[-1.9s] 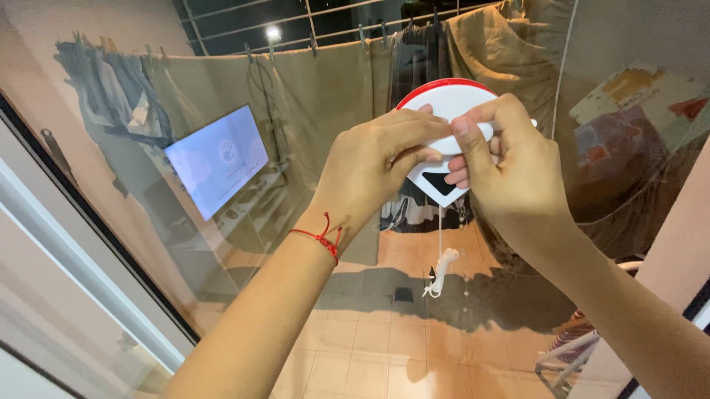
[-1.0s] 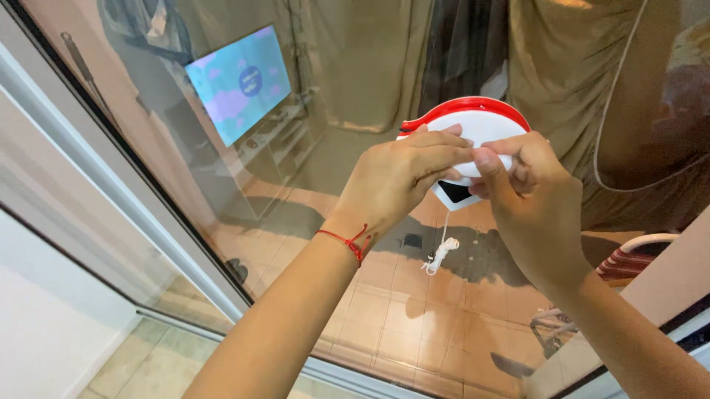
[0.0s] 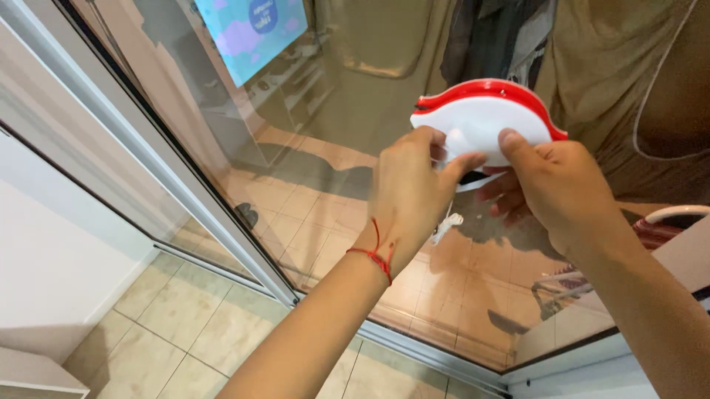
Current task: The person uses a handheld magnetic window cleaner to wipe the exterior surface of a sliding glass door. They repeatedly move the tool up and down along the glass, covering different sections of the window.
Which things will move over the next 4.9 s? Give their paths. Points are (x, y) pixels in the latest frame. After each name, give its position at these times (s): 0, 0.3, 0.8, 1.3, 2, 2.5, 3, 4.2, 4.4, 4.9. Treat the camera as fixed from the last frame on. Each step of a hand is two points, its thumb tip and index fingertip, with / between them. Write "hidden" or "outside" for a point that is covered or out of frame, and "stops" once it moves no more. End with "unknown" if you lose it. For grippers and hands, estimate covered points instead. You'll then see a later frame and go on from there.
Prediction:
red and white magnetic window cleaner: (486, 127) (485, 127) (496, 154) (497, 182) (481, 205) (471, 232) (461, 245) (444, 257) (443, 262) (441, 274)
left hand: (473, 157)/(442, 152) (489, 159)/(464, 188) (489, 170)/(483, 206) (489, 199)/(483, 227) (472, 220)/(470, 235) (465, 253)/(460, 266) (451, 264)/(448, 278) (433, 272)/(430, 279) (427, 275)/(426, 279) (403, 302)/(409, 300)
right hand: (507, 130)/(483, 175) (510, 137)/(486, 181) (520, 162)/(493, 198) (516, 189)/(496, 221) (494, 214)/(481, 238) (489, 245)/(473, 270) (473, 259)/(463, 281) (441, 270)/(443, 281) (440, 276)/(441, 284) (437, 285)/(435, 293)

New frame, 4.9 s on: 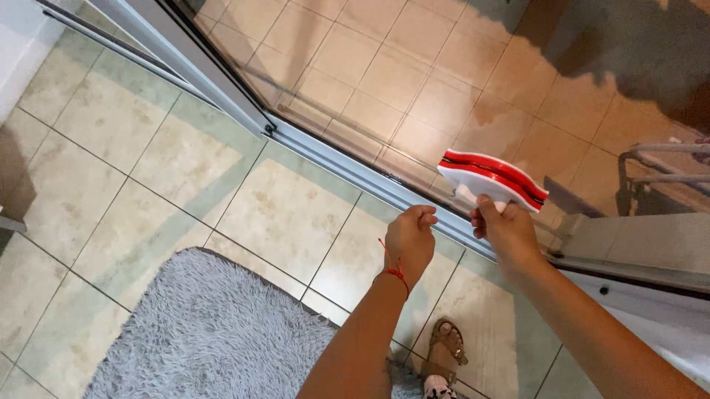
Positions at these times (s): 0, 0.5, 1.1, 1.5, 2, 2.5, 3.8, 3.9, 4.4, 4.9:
red and white magnetic window cleaner: (491, 182) (473, 186) (464, 190) (457, 189) (461, 186) (467, 203) (504, 195) (509, 196) (521, 198) (544, 193)
left hand: (426, 220)/(434, 217) (422, 221)/(431, 215) (422, 224)/(430, 220) (446, 206)/(445, 202) (463, 203)/(454, 205) (453, 213)/(463, 217) (477, 210)/(474, 215) (477, 209)/(474, 215) (490, 210)/(488, 218) (508, 206)/(506, 215)
right hand: (482, 199)/(474, 208) (463, 200)/(457, 211) (452, 201)/(452, 213) (448, 206)/(448, 213) (446, 207)/(452, 205) (446, 224)/(457, 220) (497, 223)/(502, 211) (501, 223)/(505, 212) (522, 230)/(524, 214) (549, 219)/(546, 209)

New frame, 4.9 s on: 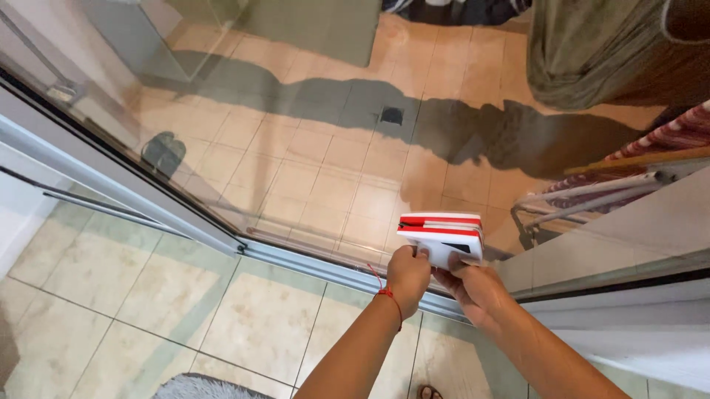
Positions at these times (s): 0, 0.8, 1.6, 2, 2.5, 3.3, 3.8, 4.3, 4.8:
red and white magnetic window cleaner: (443, 238) (461, 220) (522, 144) (600, 42) outside hidden hidden hidden hidden
left hand: (422, 252)/(426, 258) (443, 244)/(443, 249) (514, 187)/(488, 197) (585, 102)/(546, 128) outside unknown
right hand: (446, 255)/(448, 249) (468, 242)/(465, 244) (525, 196)/(521, 181) (594, 156)/(584, 105) outside unknown

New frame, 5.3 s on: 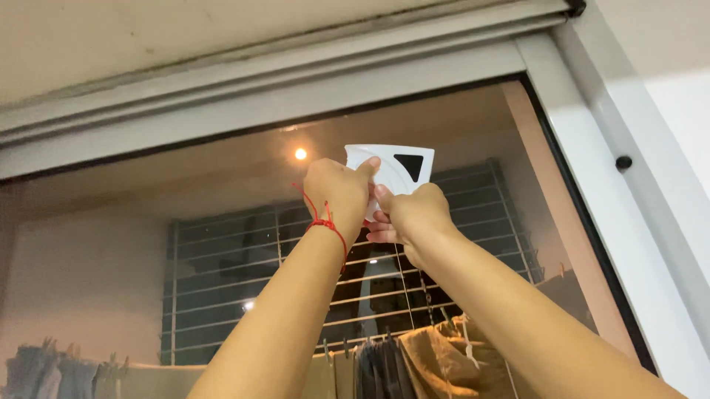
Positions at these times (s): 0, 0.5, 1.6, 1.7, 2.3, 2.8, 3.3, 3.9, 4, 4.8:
red and white magnetic window cleaner: (387, 177) (380, 143) (396, 160) (399, 164) (405, 192) (398, 226) (401, 234) (403, 254) (405, 261) (410, 298)
left hand: (376, 165)/(368, 189) (371, 155)/(366, 150) (388, 146)/(377, 146) (397, 148)/(383, 150) (393, 183)/(399, 177) (382, 220)/(398, 206) (384, 233)/(396, 214) (390, 253)/(406, 237) (395, 258)/(410, 244) (391, 295)/(416, 282)
right hand: (378, 186)/(394, 203) (364, 143)/(389, 152) (393, 110)/(402, 123) (399, 113)/(410, 128) (415, 149)/(428, 169) (397, 183)/(412, 200) (403, 202)/(411, 210) (423, 248)/(409, 228) (425, 253)/(411, 235) (424, 290)/(425, 273)

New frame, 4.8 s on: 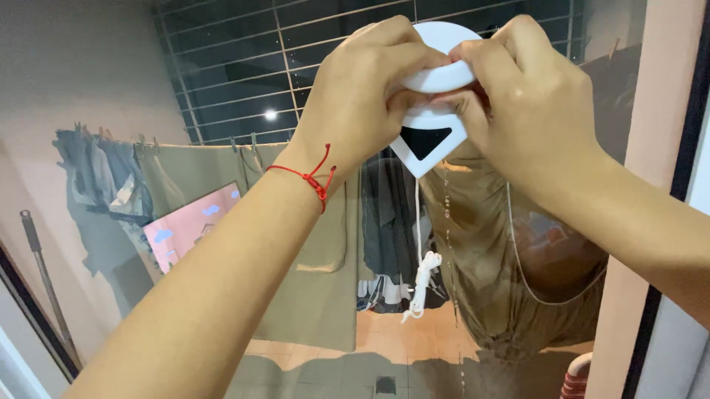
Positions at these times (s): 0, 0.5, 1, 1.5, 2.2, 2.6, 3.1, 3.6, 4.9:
red and white magnetic window cleaner: (433, 95) (432, 122) (433, 176) (431, 201) (432, 248) (432, 276) (439, 310) (445, 313) (452, 363)
left hand: (405, 91)/(447, 67) (396, 121)/(446, 96) (395, 175)/(450, 155) (407, 196)/(452, 179) (412, 250)/(449, 235) (411, 283)/(451, 267) (425, 317)/(447, 317) (423, 311)/(400, 333) (439, 368)/(439, 398)
right hand: (455, 82)/(463, 53) (464, 111)/(465, 84) (466, 164)/(463, 148) (473, 190)/(459, 177) (468, 243)/(458, 235) (477, 272)/(464, 267) (473, 319)/(467, 304) (461, 321)/(487, 342) (465, 372)/outside

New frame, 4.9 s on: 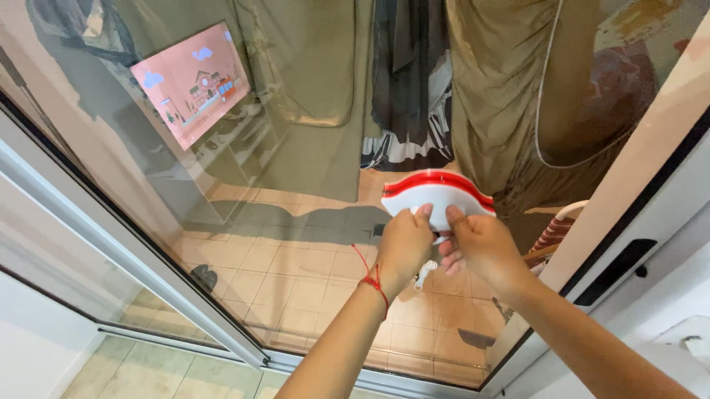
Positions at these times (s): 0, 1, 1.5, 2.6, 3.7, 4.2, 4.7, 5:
red and white magnetic window cleaner: (438, 199) (432, 234) (434, 250) (435, 285) (434, 307) (434, 308) (433, 317) (430, 318)
left hand: (426, 201)/(422, 227) (422, 242)/(422, 263) (425, 261)/(421, 279) (379, 325)/(390, 327) (392, 337)/(401, 338) (399, 346)/(406, 346) (405, 355)/(410, 354) (408, 341)/(414, 341)
right hand: (449, 206)/(444, 241) (438, 242)/(435, 264) (434, 260)/(437, 276) (436, 292)/(437, 307) (434, 314)/(434, 323) (434, 316)/(434, 322) (432, 323)/(432, 333) (428, 323)/(428, 334)

